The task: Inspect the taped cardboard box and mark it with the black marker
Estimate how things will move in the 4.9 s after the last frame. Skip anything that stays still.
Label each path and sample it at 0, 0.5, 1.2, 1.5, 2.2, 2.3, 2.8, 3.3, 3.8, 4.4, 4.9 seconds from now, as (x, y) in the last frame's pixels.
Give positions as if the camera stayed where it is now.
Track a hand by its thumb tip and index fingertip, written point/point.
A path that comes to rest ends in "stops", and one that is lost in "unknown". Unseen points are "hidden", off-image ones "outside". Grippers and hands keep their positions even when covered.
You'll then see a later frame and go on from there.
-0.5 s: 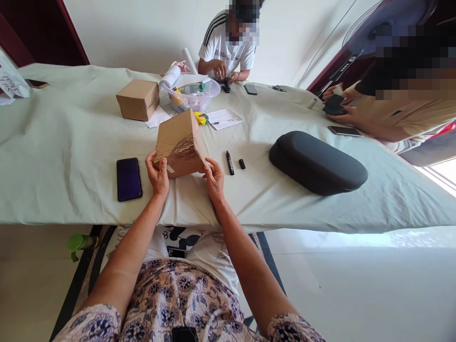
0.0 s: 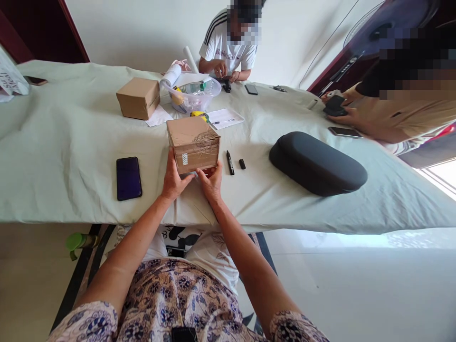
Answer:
left hand: (195, 173)/(172, 149) (190, 170)/(164, 148) (191, 172)/(168, 148) (194, 174)/(167, 149) (172, 160)/(169, 147) (171, 160)/(170, 148) (164, 158)/(168, 151) (162, 156)/(159, 146) (162, 157)/(169, 153) (190, 173)/(166, 150) (186, 167)/(169, 152)
right hand: (197, 168)/(211, 159) (207, 164)/(209, 161) (215, 166)/(216, 161) (197, 171)/(216, 162) (213, 171)/(213, 165) (210, 171)/(213, 164) (224, 163)/(229, 159) (229, 162)/(223, 162) (219, 163)/(221, 154) (194, 169)/(225, 154) (212, 164)/(230, 154)

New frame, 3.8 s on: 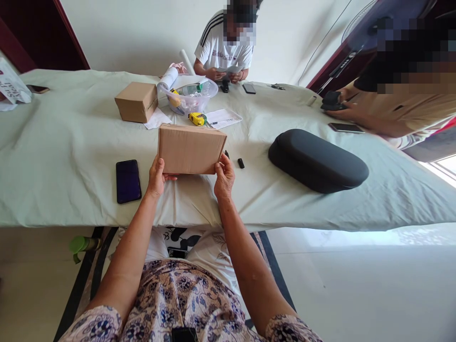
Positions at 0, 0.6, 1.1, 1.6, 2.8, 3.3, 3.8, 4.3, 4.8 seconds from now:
left hand: (160, 158)/(167, 155) (189, 174)/(164, 152) (184, 168)/(167, 153) (167, 159)/(169, 166) (160, 159)/(160, 161) (170, 162)/(156, 150) (187, 169)/(154, 151) (186, 168)/(154, 152) (169, 163)/(161, 156)
right hand: (217, 163)/(219, 154) (193, 170)/(223, 154) (210, 165)/(228, 154) (222, 163)/(221, 159) (216, 162)/(216, 167) (217, 166)/(221, 156) (197, 169)/(215, 154) (202, 168)/(218, 155) (222, 166)/(221, 162)

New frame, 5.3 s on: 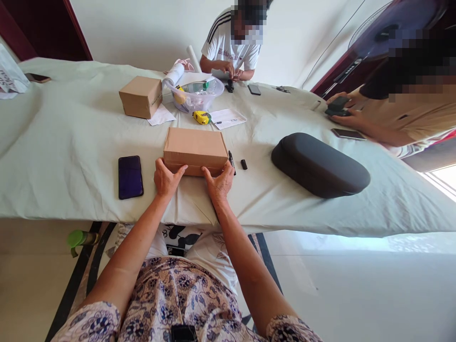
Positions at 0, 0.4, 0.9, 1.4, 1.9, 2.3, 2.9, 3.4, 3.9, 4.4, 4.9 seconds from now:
taped cardboard box with scribbles: (196, 152) (194, 151) (195, 152) (195, 149) (195, 148) (188, 154) (194, 149) (197, 150) (197, 153) (193, 150) (187, 146)
left hand: (185, 165)/(166, 160) (179, 161)/(164, 159) (171, 159)/(162, 154) (190, 169)/(166, 156) (191, 167)/(162, 148) (177, 161)/(165, 146) (196, 175)/(188, 156) (199, 177)/(193, 160) (191, 174)/(187, 158) (176, 165)/(175, 152) (166, 160)/(164, 147)
right hand: (203, 167)/(223, 160) (212, 165)/(219, 162) (222, 165)/(225, 159) (201, 171)/(220, 167) (209, 168)/(222, 163) (211, 172)/(214, 167) (208, 171)/(223, 161) (198, 172)/(224, 155) (225, 164)/(223, 162) (216, 165)/(212, 162) (216, 166)/(213, 161)

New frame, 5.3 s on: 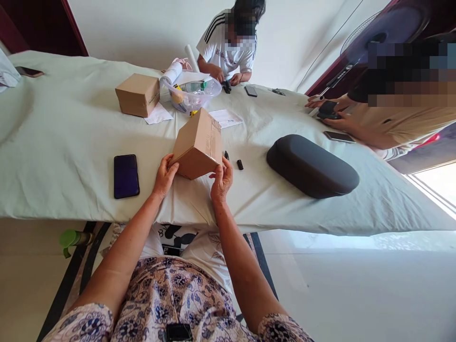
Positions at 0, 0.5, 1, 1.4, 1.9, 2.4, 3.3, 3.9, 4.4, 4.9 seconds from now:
taped cardboard box with scribbles: (197, 145) (192, 143) (188, 142) (187, 144) (198, 155) (188, 153) (186, 152) (183, 149) (185, 150) (187, 151)
black marker: (227, 157) (227, 157) (227, 157) (227, 157) (227, 157) (227, 157) (227, 157) (237, 160) (227, 163) (241, 164)
left hand: (177, 163)/(174, 155) (180, 165)/(173, 157) (185, 169)/(166, 152) (188, 173)/(157, 148) (181, 174)/(166, 144) (170, 161)/(160, 145) (168, 158)/(160, 146) (166, 158)/(156, 147) (168, 158)/(159, 150) (168, 159)/(159, 150)
right hand: (220, 166)/(220, 157) (198, 172)/(203, 160) (191, 177)/(197, 156) (189, 181)/(187, 163) (233, 166)/(237, 158) (219, 166)/(216, 164) (213, 158)/(216, 168) (228, 161)/(227, 161) (220, 169)/(216, 166) (219, 165)/(231, 162)

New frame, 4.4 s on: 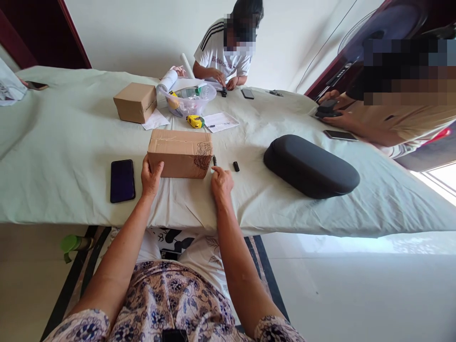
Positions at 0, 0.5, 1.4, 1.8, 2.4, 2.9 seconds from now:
black marker: (215, 165) (233, 166) (233, 172) (219, 179) (220, 180) (238, 156)
right hand: (216, 172)/(212, 168) (213, 168)/(225, 164) (238, 175)/(240, 170) (217, 177)/(217, 177) (219, 176)/(217, 178) (237, 159)/(233, 154)

